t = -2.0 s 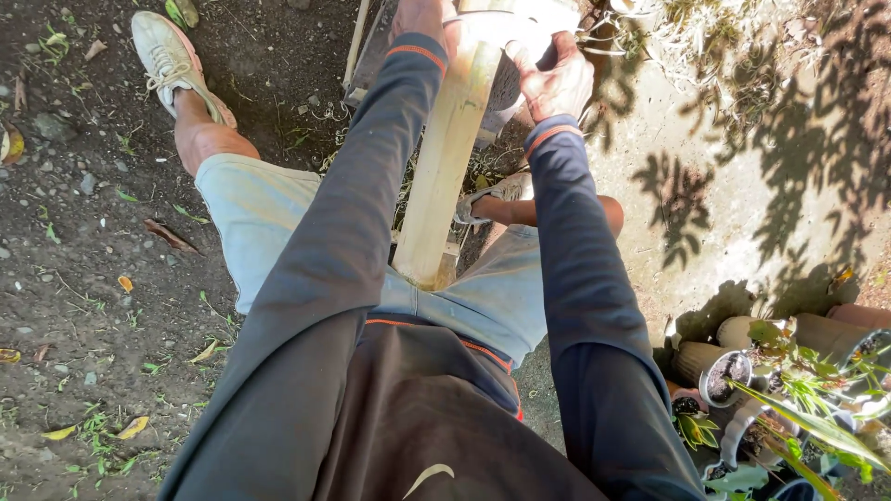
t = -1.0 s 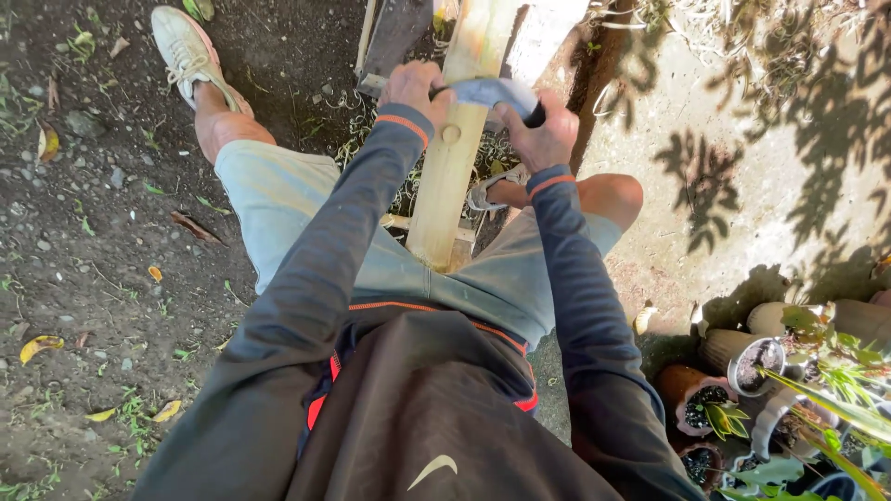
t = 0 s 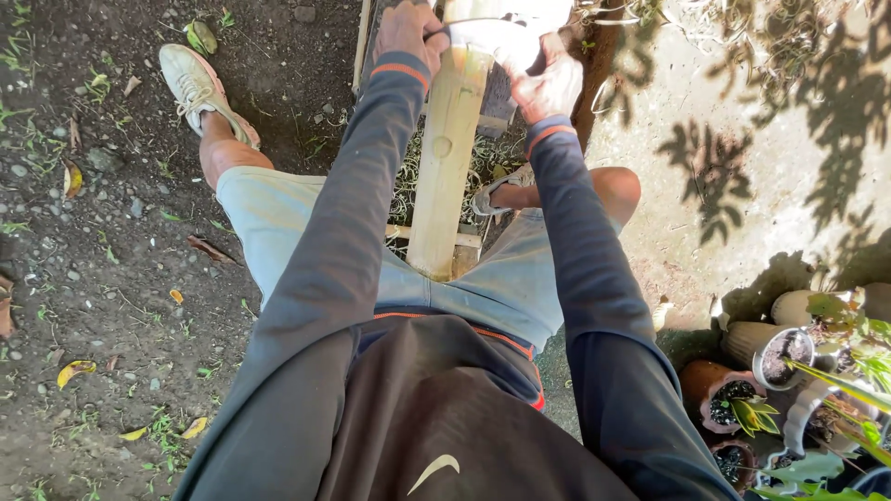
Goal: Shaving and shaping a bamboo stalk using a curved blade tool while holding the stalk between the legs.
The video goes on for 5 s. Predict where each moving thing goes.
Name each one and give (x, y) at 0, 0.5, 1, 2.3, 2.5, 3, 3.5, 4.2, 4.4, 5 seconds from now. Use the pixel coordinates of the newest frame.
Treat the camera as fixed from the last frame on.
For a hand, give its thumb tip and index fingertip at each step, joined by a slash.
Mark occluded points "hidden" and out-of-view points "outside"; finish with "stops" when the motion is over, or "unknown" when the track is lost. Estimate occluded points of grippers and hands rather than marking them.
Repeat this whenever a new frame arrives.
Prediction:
curved blade knife: (498, 35) (493, 72) (485, 99) (484, 66) (473, 137) (492, 33) (494, 24) (491, 58) (489, 66) (483, 80)
left hand: (443, 38)/(433, 32) (444, 73)/(434, 66) (436, 97)/(428, 89) (435, 66)/(424, 58) (422, 141)/(408, 137) (442, 29)/(431, 24) (444, 25)/(427, 25) (441, 58)/(425, 52) (442, 58)/(427, 56) (441, 72)/(426, 68)
right hand: (497, 49)/(530, 45) (492, 89)/(524, 88) (488, 113)/(519, 127) (485, 91)/(521, 96) (472, 146)/(502, 145) (493, 47)/(522, 43) (500, 43)/(529, 39) (489, 78)/(517, 84) (493, 82)/(512, 74) (484, 93)/(514, 104)

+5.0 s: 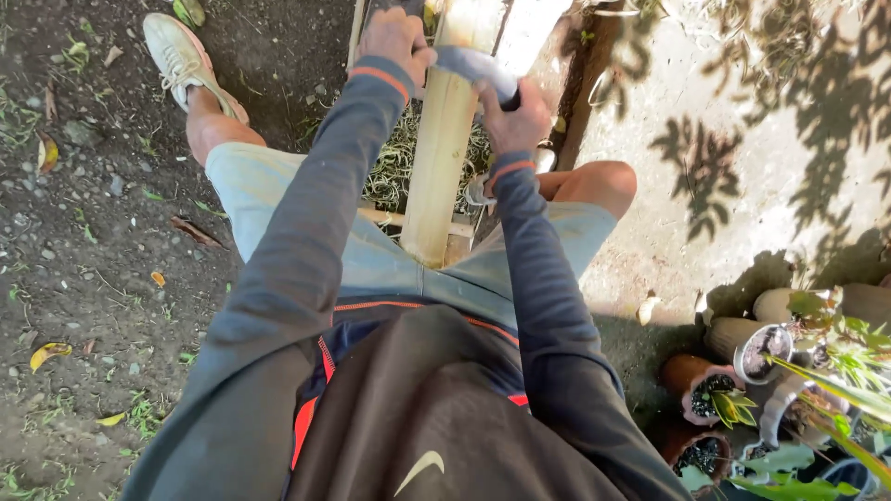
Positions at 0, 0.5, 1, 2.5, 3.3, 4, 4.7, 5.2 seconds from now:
curved blade knife: (477, 67) (479, 63) (472, 121) (492, 35) (485, 59) (475, 156) (495, 79) (489, 72)
left hand: (435, 57)/(420, 52) (434, 47)/(418, 46) (426, 128)/(412, 125) (443, 27)/(429, 27) (438, 51)/(424, 47) (417, 165)/(408, 168) (426, 105)/(425, 73) (433, 79)/(429, 69)
right hand: (478, 80)/(508, 93) (480, 83)/(513, 86) (477, 135)/(501, 142) (493, 56)/(509, 62) (487, 84)/(510, 92) (482, 168)/(506, 170) (510, 99)/(539, 99) (502, 82)/(534, 67)

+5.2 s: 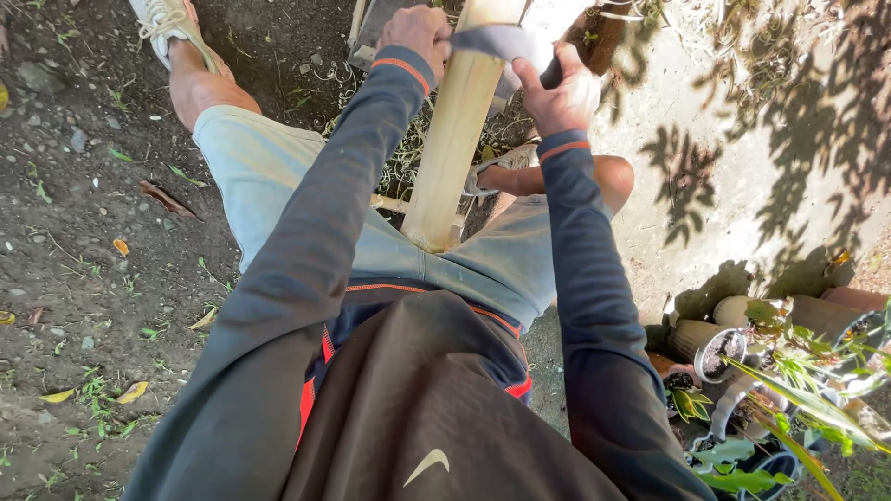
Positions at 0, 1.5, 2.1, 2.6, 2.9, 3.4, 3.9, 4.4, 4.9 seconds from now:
curved blade knife: (507, 42) (535, 70) (525, 34) (504, 10) outside outside (498, 77) (513, 22) (553, 78)
bamboo stalk: (457, 125) (457, 125) (456, 111) (453, 100) (457, 105) stops
left hand: (445, 44)/(442, 31) (465, 164)/(478, 127) (480, 142)/(428, 86) (478, 139)/(423, 93) outside outside (461, 58)/(449, 55) (460, 5)/outside (458, 167)/(413, 125)
right hand: (521, 54)/(554, 42) (547, 104)/(547, 128) (539, 73)/(543, 89) (508, 42)/(528, 52) (517, 11)/(548, 17) outside (500, 89)/(527, 109) (513, 45)/(533, 59) (546, 103)/(542, 123)

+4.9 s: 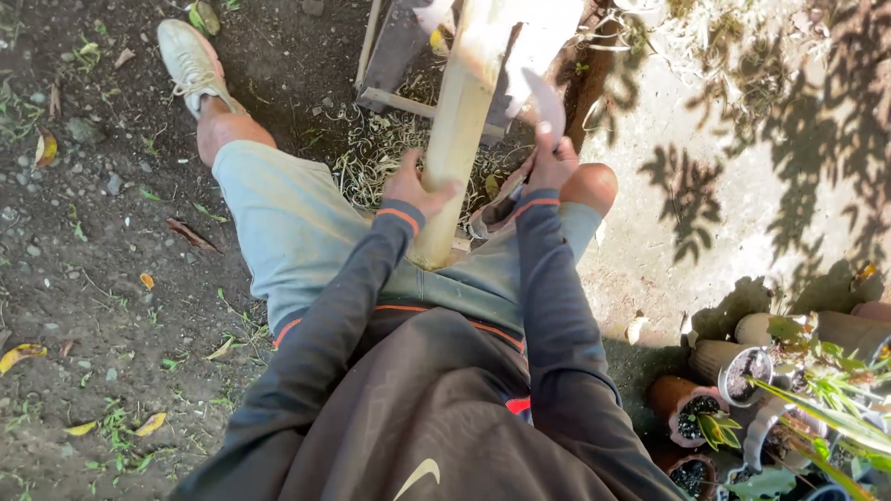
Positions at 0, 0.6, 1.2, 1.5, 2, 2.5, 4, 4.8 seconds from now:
curved blade knife: (546, 102) (508, 57) (500, 41) outside (503, 32) (495, 73) (503, 33) (485, 88)
left hand: (458, 188)/(414, 151) (446, 227)/(445, 200) (449, 41)/(445, 17) (467, 3)/outside (460, 34)/(454, 24) (450, 60)/(448, 53) (453, 37)/(446, 35) (439, 83)/(427, 79)
right hand: (541, 125)/(539, 144) (517, 71)/(524, 78) (502, 53)/(539, 55) (509, 13)/(552, 18) (502, 49)/(543, 58) (500, 75)/(542, 62) (500, 50)/(537, 51) (486, 99)/(524, 105)

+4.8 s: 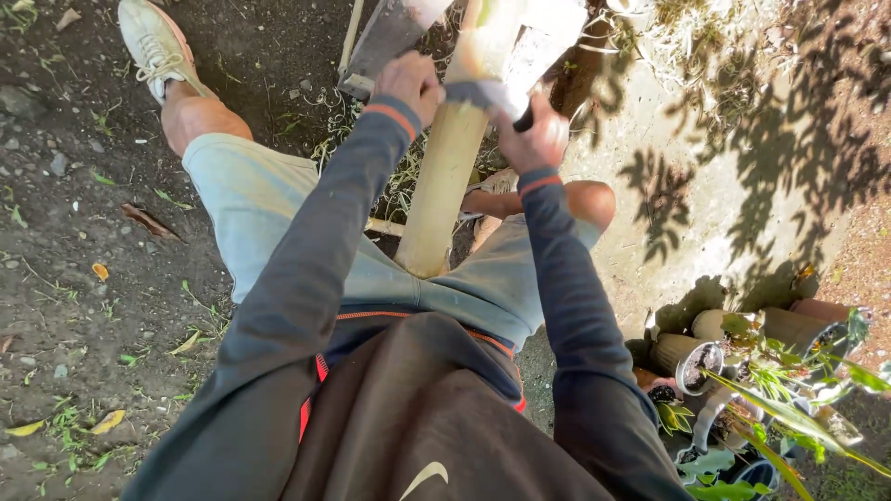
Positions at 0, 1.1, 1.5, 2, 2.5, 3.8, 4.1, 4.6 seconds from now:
curved blade knife: (487, 95) (510, 13) (487, 110) (488, 89) (484, 97) (489, 49) (481, 78) (503, 8)
left hand: (439, 86)/(427, 81) (460, 12)/outside (449, 107)/(436, 101) (449, 90)/(435, 79) (436, 106)/(421, 102) (435, 49)/(418, 43) (427, 81)/(411, 75) (440, 5)/outside
right hand: (488, 106)/(527, 115) (509, 30)/(549, 45) (491, 122)/(521, 132) (490, 106)/(520, 112) (491, 109)/(515, 107) (498, 75)/(526, 70) (492, 98)/(516, 96) (511, 20)/(538, 13)

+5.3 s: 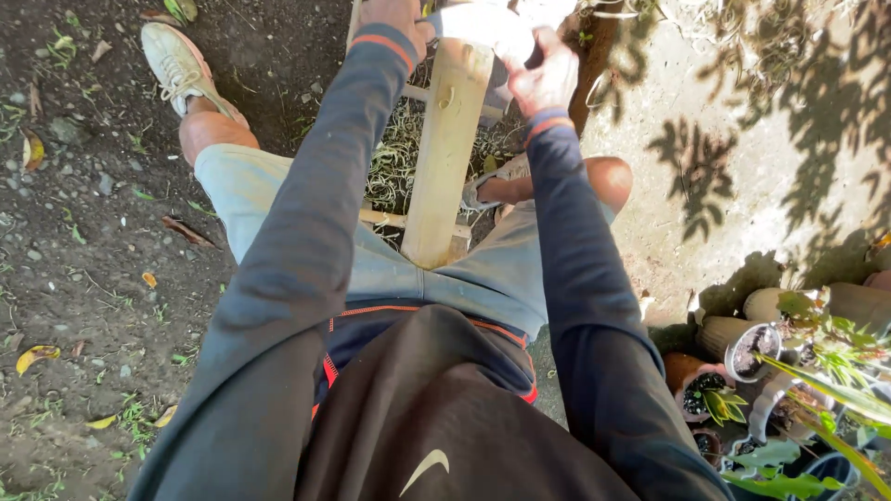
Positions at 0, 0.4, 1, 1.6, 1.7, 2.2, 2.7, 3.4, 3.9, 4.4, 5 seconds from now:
curved blade knife: (487, 25) (485, 24) (483, 79) (483, 55) (486, 51) (481, 84) outside (486, 43) (486, 27) (483, 99) (467, 137)
left hand: (434, 33)/(415, 26) (432, 24)/(415, 22) (429, 58)/(413, 48) (433, 55)/(414, 49) (431, 55)/(414, 46) (426, 97)/(417, 90) outside (439, 37)/(431, 25) (434, 32)/(422, 26) (434, 97)/(429, 85) (408, 160)/(399, 154)
right hand: (499, 45)/(525, 42) (501, 46)/(524, 47) (493, 100)/(514, 105) (494, 82)/(521, 90) (495, 82)/(521, 91) (489, 104)/(511, 102) (503, 7)/(526, 3) (498, 69)/(523, 82) (495, 60)/(521, 64) (492, 113)/(512, 119) (472, 150)/(495, 145)

